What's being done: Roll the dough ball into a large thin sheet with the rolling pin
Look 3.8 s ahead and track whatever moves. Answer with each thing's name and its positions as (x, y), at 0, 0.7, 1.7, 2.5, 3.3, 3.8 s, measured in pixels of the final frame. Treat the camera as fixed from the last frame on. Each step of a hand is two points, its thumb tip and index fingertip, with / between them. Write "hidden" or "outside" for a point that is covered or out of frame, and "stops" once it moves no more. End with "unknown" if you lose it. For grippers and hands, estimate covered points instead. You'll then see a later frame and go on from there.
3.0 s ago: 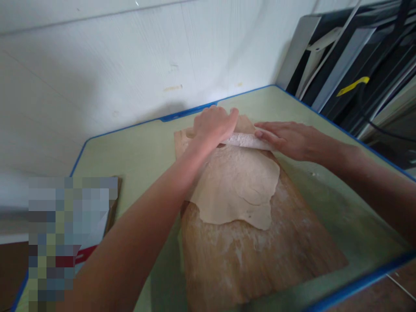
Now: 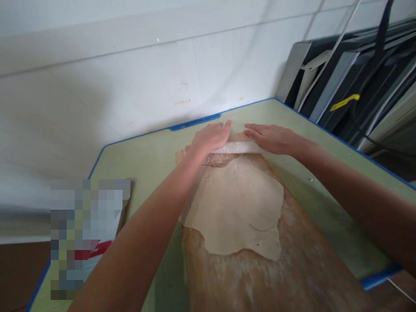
floured wooden rolling pin: (231, 148) (239, 157) (241, 180) (232, 158) (232, 153) (237, 169)
left hand: (230, 120)/(224, 132) (229, 138)/(222, 147) (227, 172)/(225, 164) (232, 130)/(226, 134) (231, 125)/(222, 139) (226, 158)/(217, 157)
right hand: (245, 131)/(243, 129) (254, 152)/(252, 154) (263, 196)/(258, 172) (252, 152)/(244, 143) (253, 146)/(249, 141) (259, 179)/(253, 169)

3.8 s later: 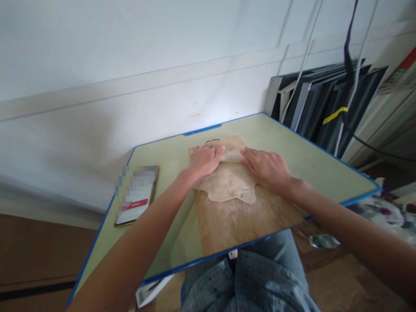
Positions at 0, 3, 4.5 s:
floured wooden rolling pin: (231, 157) (231, 167) (226, 178)
right hand: (243, 160)/(242, 157) (246, 175)/(244, 168) (235, 198)/(240, 175)

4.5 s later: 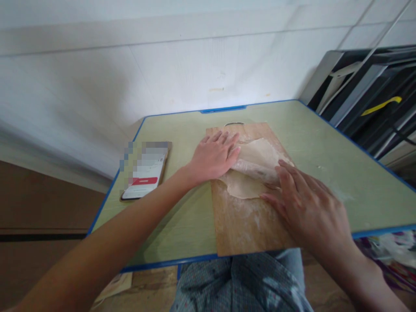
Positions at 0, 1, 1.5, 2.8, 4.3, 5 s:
floured wooden rolling pin: (250, 169) (241, 186) (239, 193) (254, 197) (258, 195) (266, 209)
left hand: (238, 149)/(237, 135) (223, 179)/(224, 166) (219, 201)/(218, 175) (226, 226)/(235, 199) (242, 215)/(242, 192) (246, 221)/(242, 199)
right hand: (261, 195)/(269, 168) (258, 219)/(267, 189) (258, 224)/(265, 193) (287, 180)/(278, 174) (268, 163)/(255, 149) (297, 197)/(283, 171)

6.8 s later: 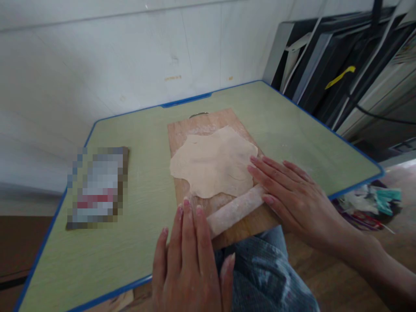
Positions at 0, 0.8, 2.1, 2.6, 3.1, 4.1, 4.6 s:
floured wooden rolling pin: (233, 212) (214, 191) (205, 192) (215, 203) (217, 208) (210, 199) (219, 209)
left hand: (222, 254)/(204, 209) (211, 212)/(192, 180) (207, 224)/(185, 184) (219, 248)/(193, 196) (215, 231)/(194, 194) (209, 225)/(189, 186) (219, 239)/(195, 192)
right hand: (263, 196)/(247, 169) (211, 157)/(201, 145) (207, 156)/(195, 142) (230, 175)/(215, 157) (238, 191)/(221, 164) (214, 160)/(201, 148) (247, 191)/(231, 168)

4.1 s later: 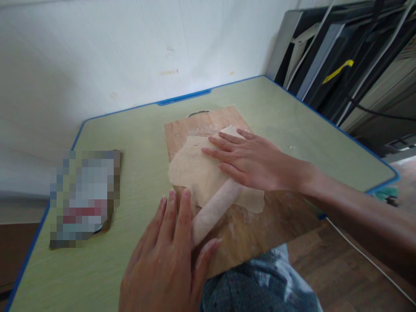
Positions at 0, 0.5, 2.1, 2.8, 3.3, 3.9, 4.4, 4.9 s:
floured wooden rolling pin: (214, 210) (226, 223) (220, 207) (245, 234) (228, 208) (216, 186) (231, 219) (231, 218)
left hand: (215, 241)/(191, 196) (227, 258)/(199, 203) (221, 226)/(193, 185) unknown
right hand: (218, 165)/(202, 151) (257, 202)/(238, 175) (231, 172)/(217, 157) (277, 236)/(263, 192) (250, 205)/(227, 167) (203, 160)/(196, 142) (251, 216)/(236, 180) (259, 209)/(246, 191)

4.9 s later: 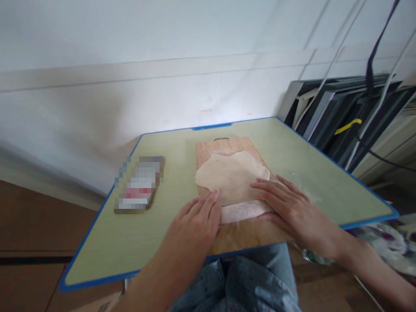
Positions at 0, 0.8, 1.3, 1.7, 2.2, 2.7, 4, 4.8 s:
floured wooden rolling pin: (239, 211) (235, 166) (235, 159) (234, 155) (234, 152) (237, 148) (235, 158) (239, 146)
left hand: (210, 213)/(219, 205) (227, 163)/(221, 152) (233, 142)/(226, 145) (235, 134)/(226, 142) (229, 136)/(225, 139) (229, 128)/(228, 129) (224, 141)/(222, 143) (240, 122)/(231, 130)
right hand: (261, 209)/(252, 195) (242, 177)/(244, 157) (241, 165)/(245, 149) (241, 162)/(242, 148) (241, 160)/(241, 148) (243, 154)/(243, 147) (247, 162)/(241, 147) (253, 151)/(248, 141)

